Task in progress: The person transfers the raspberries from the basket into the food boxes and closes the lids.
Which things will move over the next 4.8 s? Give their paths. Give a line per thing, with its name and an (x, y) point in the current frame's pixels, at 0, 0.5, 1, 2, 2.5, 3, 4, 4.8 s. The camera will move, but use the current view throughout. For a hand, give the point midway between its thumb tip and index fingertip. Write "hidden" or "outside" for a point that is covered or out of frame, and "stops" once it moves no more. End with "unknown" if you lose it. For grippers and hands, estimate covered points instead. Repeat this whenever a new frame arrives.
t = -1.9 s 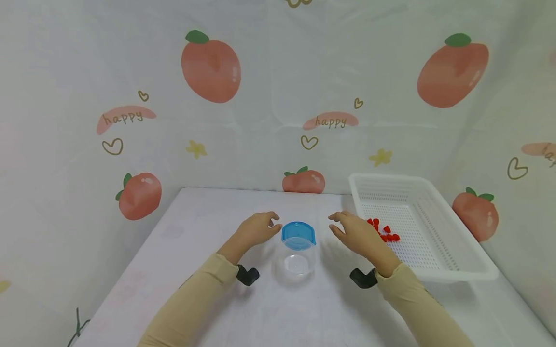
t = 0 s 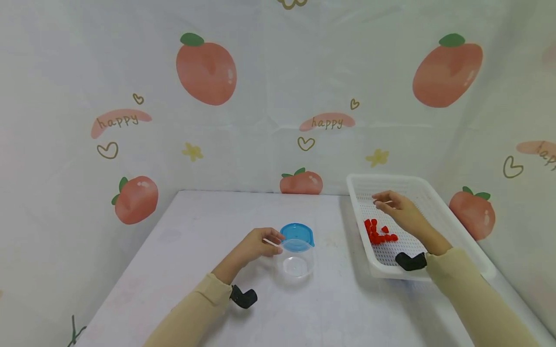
right hand: (374, 203) (380, 206) (386, 210) (399, 232) (396, 236) (393, 238) (393, 241) unknown

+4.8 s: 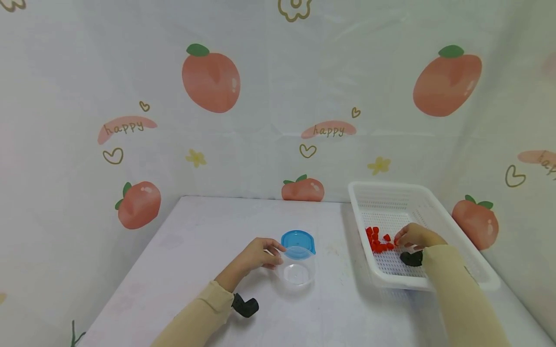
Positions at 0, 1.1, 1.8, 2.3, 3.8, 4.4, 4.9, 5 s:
red raspberry: hidden (381, 202) (357, 194) (331, 211) (305, 257) (303, 260) (302, 278) (302, 278)

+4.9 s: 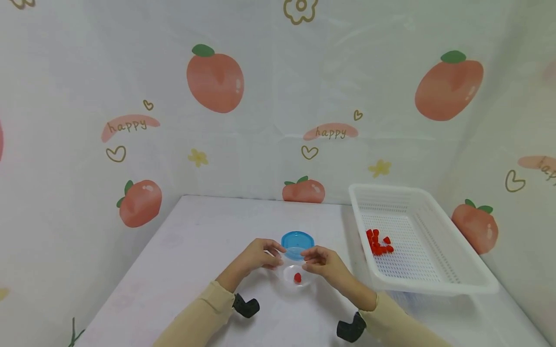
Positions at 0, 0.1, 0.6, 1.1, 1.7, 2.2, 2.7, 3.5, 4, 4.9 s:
right hand: (300, 262) (300, 262) (304, 258) (322, 230) (359, 196) (376, 196) (382, 212) (384, 234) (387, 245) (387, 240)

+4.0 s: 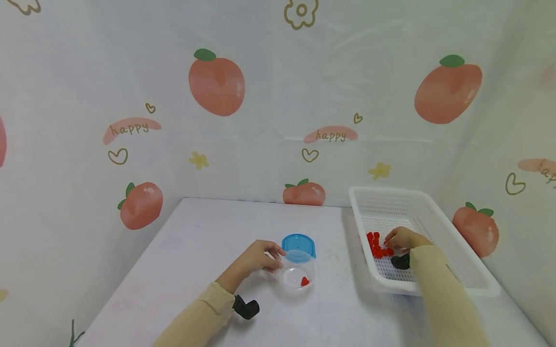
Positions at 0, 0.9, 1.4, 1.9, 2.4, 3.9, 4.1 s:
red raspberry: (387, 243) (387, 239) (384, 223) (372, 211) (358, 202) (310, 238) (308, 244)
right hand: (387, 248) (388, 243) (384, 227) (370, 214) (357, 203) (307, 241) (305, 248)

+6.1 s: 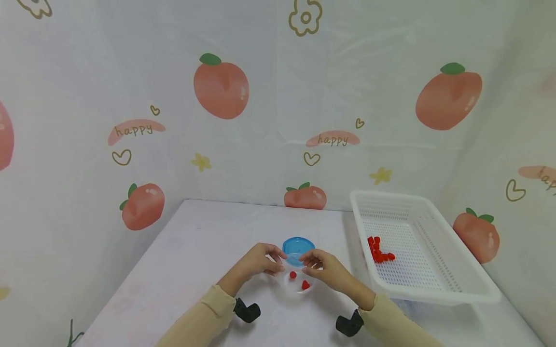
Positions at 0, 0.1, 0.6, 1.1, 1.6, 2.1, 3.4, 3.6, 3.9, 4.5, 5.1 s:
right hand: (298, 268) (298, 268) (300, 265) (307, 249) (332, 224) (360, 207) (391, 232) (391, 238) (389, 250) (389, 258) (390, 258)

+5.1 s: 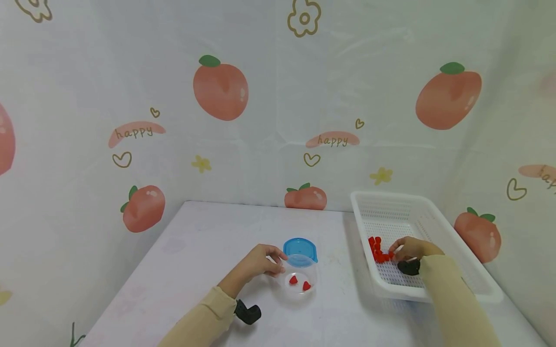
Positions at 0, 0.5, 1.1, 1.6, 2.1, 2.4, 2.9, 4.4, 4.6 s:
red raspberry: (392, 254) (392, 238) (394, 215) (384, 203) (363, 201) (350, 205) (328, 220) (307, 260) (305, 262)
right hand: (391, 259) (392, 243) (392, 215) (383, 204) (361, 203) (347, 207) (326, 222) (302, 264) (301, 266)

